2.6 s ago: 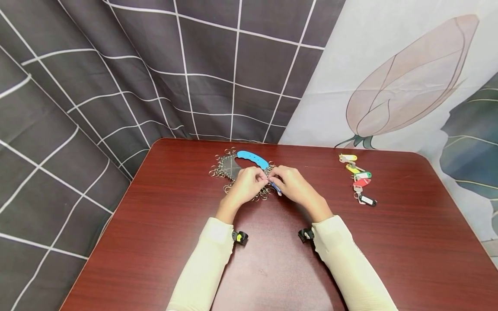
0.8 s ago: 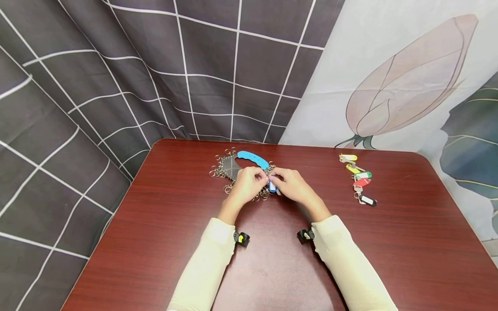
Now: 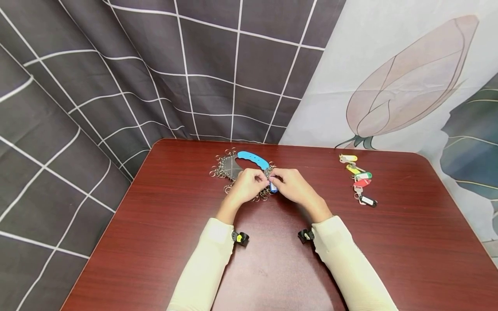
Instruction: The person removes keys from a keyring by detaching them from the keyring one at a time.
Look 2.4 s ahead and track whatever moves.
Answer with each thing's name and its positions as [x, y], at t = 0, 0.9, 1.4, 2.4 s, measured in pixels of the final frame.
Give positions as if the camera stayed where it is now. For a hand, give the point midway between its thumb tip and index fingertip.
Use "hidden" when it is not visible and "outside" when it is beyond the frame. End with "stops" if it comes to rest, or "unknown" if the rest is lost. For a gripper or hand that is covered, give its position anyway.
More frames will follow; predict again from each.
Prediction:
key with blue tag: [273, 187] [284, 176] [297, 167] [344, 179]
left hand: [271, 184] [276, 184] [283, 185] [255, 187]
right hand: [272, 181] [286, 168] [300, 158] [345, 173]

